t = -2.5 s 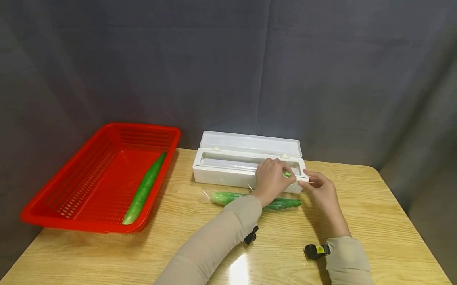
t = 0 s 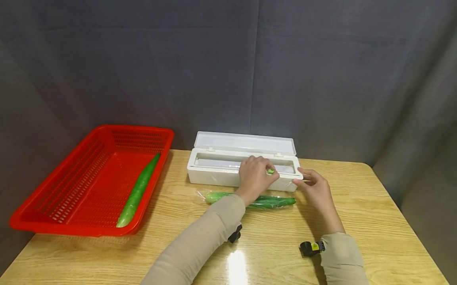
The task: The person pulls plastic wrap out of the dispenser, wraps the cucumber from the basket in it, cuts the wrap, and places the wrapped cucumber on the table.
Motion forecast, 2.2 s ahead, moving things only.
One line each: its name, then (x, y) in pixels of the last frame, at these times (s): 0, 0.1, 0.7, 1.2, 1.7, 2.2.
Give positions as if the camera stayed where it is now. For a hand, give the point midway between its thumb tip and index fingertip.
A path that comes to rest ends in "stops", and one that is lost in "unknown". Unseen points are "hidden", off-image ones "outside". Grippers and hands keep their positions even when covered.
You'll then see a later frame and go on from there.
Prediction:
small green slide cutter: (271, 172) (267, 171) (263, 170) (254, 169) (251, 169) (248, 169)
left hand: (273, 170) (271, 170) (266, 169) (258, 168) (255, 168) (252, 168)

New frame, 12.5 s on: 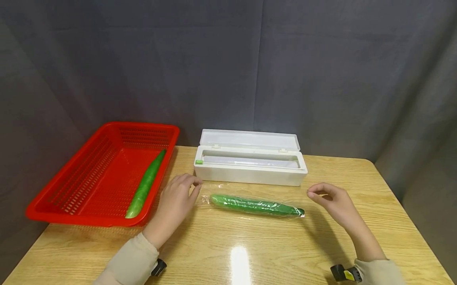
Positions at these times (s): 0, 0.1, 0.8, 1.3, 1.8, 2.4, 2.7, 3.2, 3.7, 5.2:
clear plastic wrap sheet: (255, 196) (255, 198) (255, 208) (253, 212) (253, 211) (253, 212) (254, 211) (255, 211) (256, 202) (255, 198)
left hand: (204, 182) (203, 186) (202, 206) (201, 212) (200, 212) (196, 214) (208, 204) (225, 198) (227, 190) (227, 193)
right hand: (304, 189) (305, 193) (305, 215) (299, 224) (296, 225) (303, 224) (301, 214) (285, 208) (283, 201) (282, 198)

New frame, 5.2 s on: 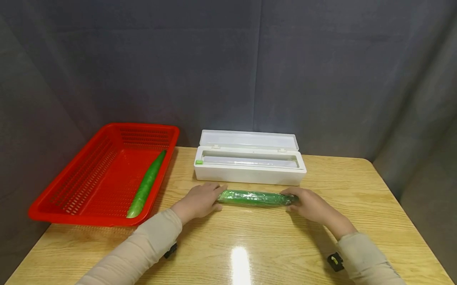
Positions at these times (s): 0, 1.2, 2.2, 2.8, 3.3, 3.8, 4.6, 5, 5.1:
green cucumber: (255, 198) (268, 196) (314, 200) (343, 210) (354, 213) (353, 214) (341, 203) stops
clear plastic wrap sheet: (255, 198) (268, 196) (314, 200) (343, 210) (354, 213) (353, 214) (339, 202) stops
left hand: (227, 193) (237, 188) (273, 189) (299, 194) (308, 194) (304, 193) (281, 182) (259, 173) (253, 171)
right hand: (281, 197) (299, 195) (343, 209) (373, 220) (385, 227) (382, 229) (346, 196) (326, 182) (321, 178)

